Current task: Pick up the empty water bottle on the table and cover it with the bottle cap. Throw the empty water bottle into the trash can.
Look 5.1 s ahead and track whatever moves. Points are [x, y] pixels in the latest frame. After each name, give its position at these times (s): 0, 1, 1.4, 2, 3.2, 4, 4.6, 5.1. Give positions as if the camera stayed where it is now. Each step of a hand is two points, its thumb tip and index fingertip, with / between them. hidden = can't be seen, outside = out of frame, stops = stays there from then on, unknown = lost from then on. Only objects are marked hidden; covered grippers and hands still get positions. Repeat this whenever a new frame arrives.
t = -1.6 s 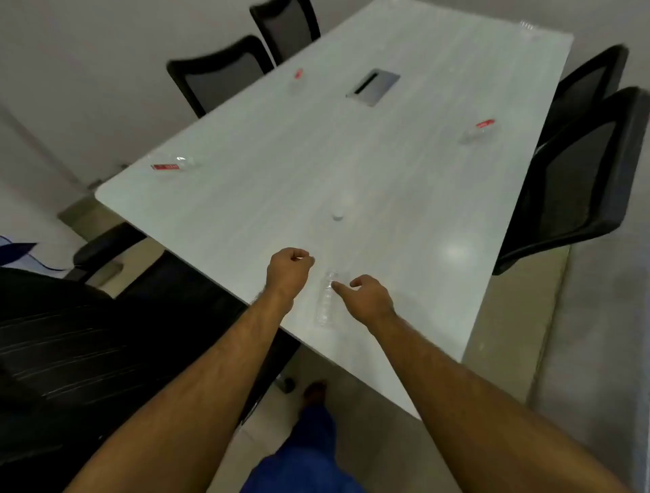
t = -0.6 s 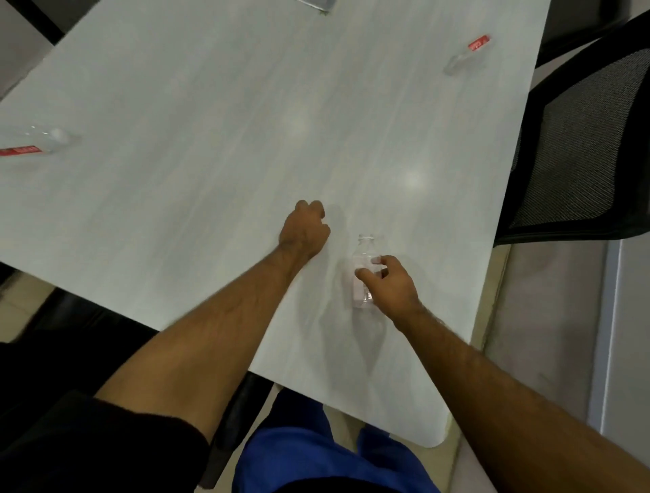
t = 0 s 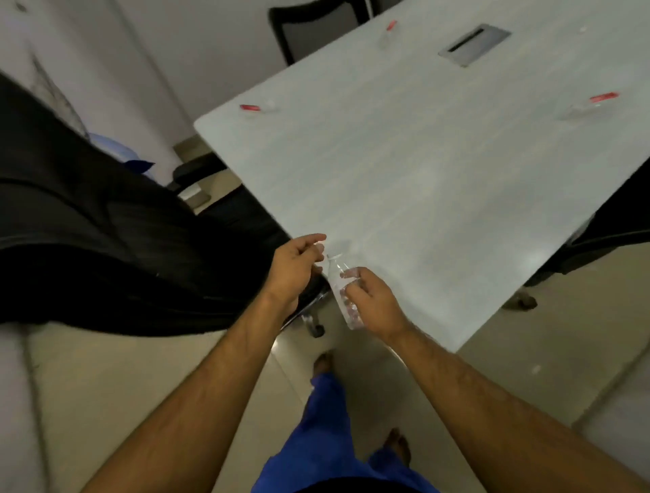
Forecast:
clear plastic bottle with red label: [344, 291] outside outside outside [144, 93] [155, 107] outside outside
white bottle cap: [320, 247] outside outside outside [148, 71] [154, 85] outside outside
clear plastic bottle with red label: [256, 106] [256, 106] [256, 106] [256, 106] [256, 106] [201, 112] [26, 190] outside
left hand: [319, 248]/[325, 238] outside outside outside [182, 82]/[184, 86] [186, 115]/[202, 118] [7, 183]/[33, 195] outside
right hand: [345, 282]/[340, 277] outside outside outside [160, 91]/[157, 95] [164, 110]/[166, 113] outside/[1, 193] outside

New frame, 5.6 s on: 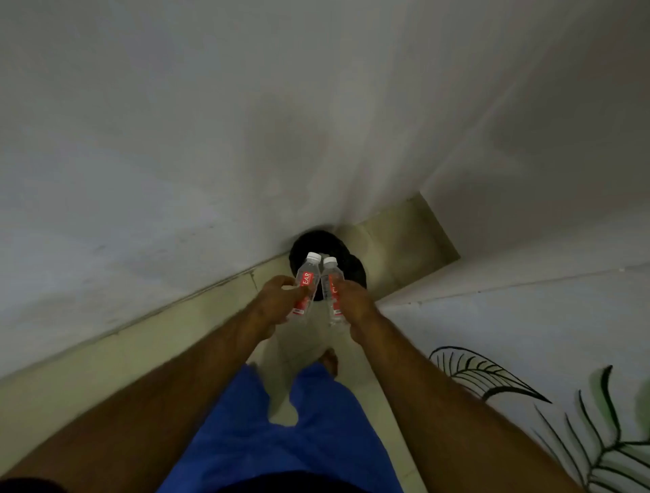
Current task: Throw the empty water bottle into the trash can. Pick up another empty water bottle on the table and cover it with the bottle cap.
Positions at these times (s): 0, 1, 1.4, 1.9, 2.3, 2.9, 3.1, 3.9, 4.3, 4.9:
clear plastic bottle with red label: [333, 292] [333, 260] [333, 252] hidden hidden hidden hidden hidden hidden hidden
clear plastic bottle with red label: [306, 284] [318, 248] [326, 244] hidden hidden hidden hidden hidden hidden hidden
left hand: [314, 282]/[302, 281] [316, 253]/[308, 250] [327, 265]/[329, 263] outside outside unknown

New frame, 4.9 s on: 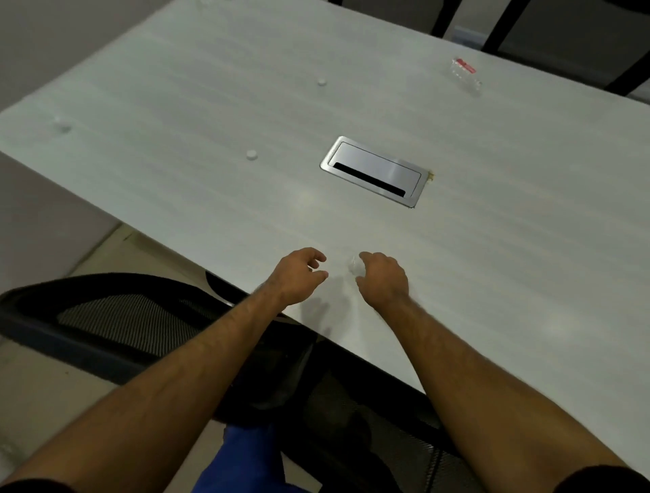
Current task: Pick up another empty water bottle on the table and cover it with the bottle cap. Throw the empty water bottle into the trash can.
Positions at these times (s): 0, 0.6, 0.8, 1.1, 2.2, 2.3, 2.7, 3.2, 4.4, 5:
clear plastic bottle with red label: [357, 266] [272, 202] [273, 199] [249, 220] outside outside outside [19, 127] outside outside
white bottle cap: [251, 155] [251, 155] [243, 167] [228, 190] outside outside outside [9, 92] outside outside
clear plastic bottle with red label: [41, 130] [41, 130] [41, 130] [41, 130] [41, 130] [41, 130] [41, 130] [41, 130] outside outside
left hand: [322, 267]/[319, 257] [248, 160]/[239, 148] [247, 161]/[249, 155] [227, 192]/[230, 193] outside outside outside outside/[8, 93] outside outside
right hand: [359, 273]/[360, 261] [253, 182]/[275, 189] [250, 184]/[272, 194] [225, 204]/[250, 207] outside outside outside [7, 95]/[12, 120] outside outside

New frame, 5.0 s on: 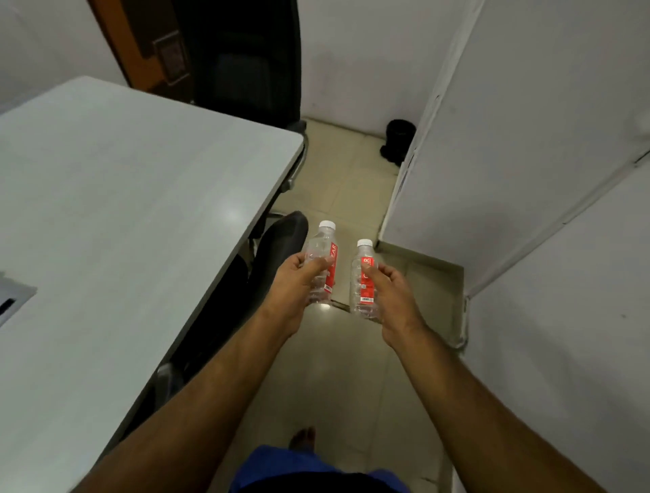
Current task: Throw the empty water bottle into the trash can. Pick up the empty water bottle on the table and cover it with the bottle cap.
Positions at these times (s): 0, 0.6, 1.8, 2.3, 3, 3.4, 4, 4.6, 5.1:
clear plastic bottle with red label: [364, 280] [395, 140] [407, 57] [418, 56] [405, 115] [407, 112] hidden hidden hidden
white bottle cap: [365, 243] [398, 113] [412, 44] [426, 46] [413, 112] [411, 112] hidden hidden hidden
clear plastic bottle with red label: [322, 262] [371, 129] [398, 50] [413, 51] [404, 115] [409, 110] hidden hidden hidden
left hand: [333, 251]/[330, 251] [374, 120]/[373, 123] [400, 44]/[398, 46] [413, 47]/[414, 50] [406, 114]/[404, 117] [406, 109]/[406, 113] [410, 50]/[412, 54] outside outside
right hand: [367, 256]/[371, 257] [399, 124]/[397, 130] [410, 50]/[408, 54] [420, 52]/[421, 56] [406, 117]/[406, 114] [406, 113]/[406, 114] [408, 49]/[408, 51] outside outside

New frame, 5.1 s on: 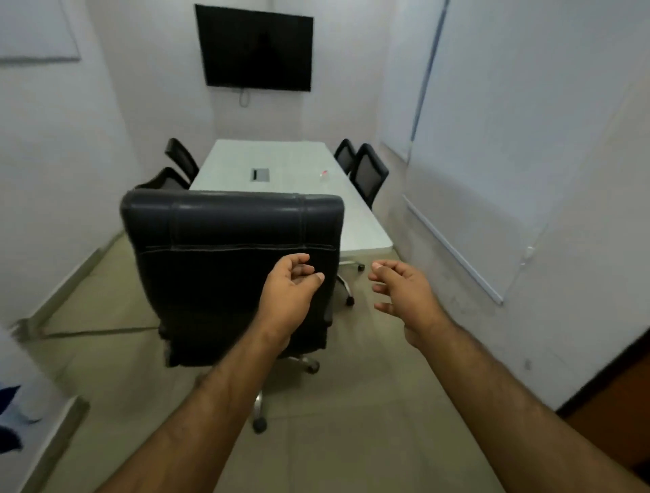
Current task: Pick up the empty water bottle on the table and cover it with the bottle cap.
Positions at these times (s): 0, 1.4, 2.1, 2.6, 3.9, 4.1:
clear plastic bottle with red label: [324, 175] [324, 175] [324, 175] [324, 175] [309, 154] [305, 151]
left hand: [320, 275]/[310, 253] [385, 158]/[379, 156] [350, 156]/[343, 157] [340, 164]/[329, 167] [303, 161]/[296, 164] [295, 157]/[288, 159]
right hand: [375, 266]/[370, 267] [404, 147]/[401, 150] [357, 138]/[355, 140] [341, 142]/[338, 144] [310, 153]/[308, 153] [306, 150]/[303, 151]

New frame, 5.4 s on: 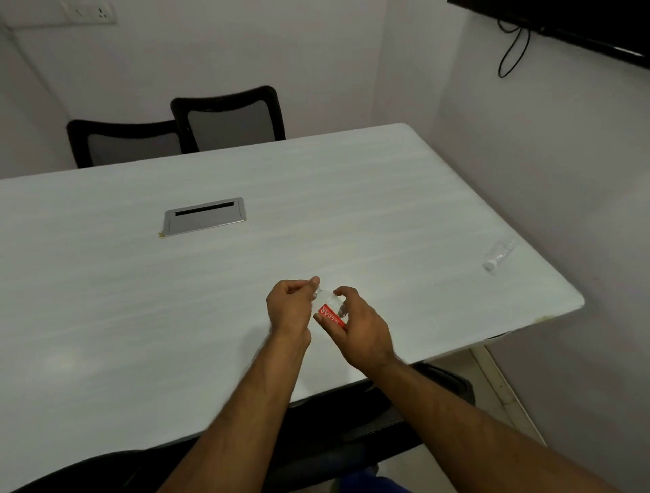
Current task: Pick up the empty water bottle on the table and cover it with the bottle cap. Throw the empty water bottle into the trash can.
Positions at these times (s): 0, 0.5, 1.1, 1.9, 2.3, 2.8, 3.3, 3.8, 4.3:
clear plastic bottle with red label: [331, 312] [355, 315] [483, 291] [543, 285] [538, 286] [423, 262] [135, 335] outside outside
white bottle cap: [315, 290] [338, 294] [460, 256] [533, 260] [529, 261] [411, 232] [93, 293] outside outside
clear plastic bottle with red label: [499, 255] [499, 255] [499, 255] [499, 255] [496, 246] [374, 251] [39, 374] outside hidden
left hand: [316, 280]/[310, 284] [343, 289]/[341, 286] [466, 254]/[469, 249] [517, 252]/[504, 248] [499, 254]/[481, 247] [392, 255]/[370, 249] [28, 366]/[5, 370] outside unknown
right hand: [319, 310]/[337, 289] [350, 305]/[361, 305] [489, 257]/[471, 281] [553, 263]/[534, 281] [548, 264]/[530, 280] [433, 240]/[425, 260] [106, 303]/[112, 335] outside outside

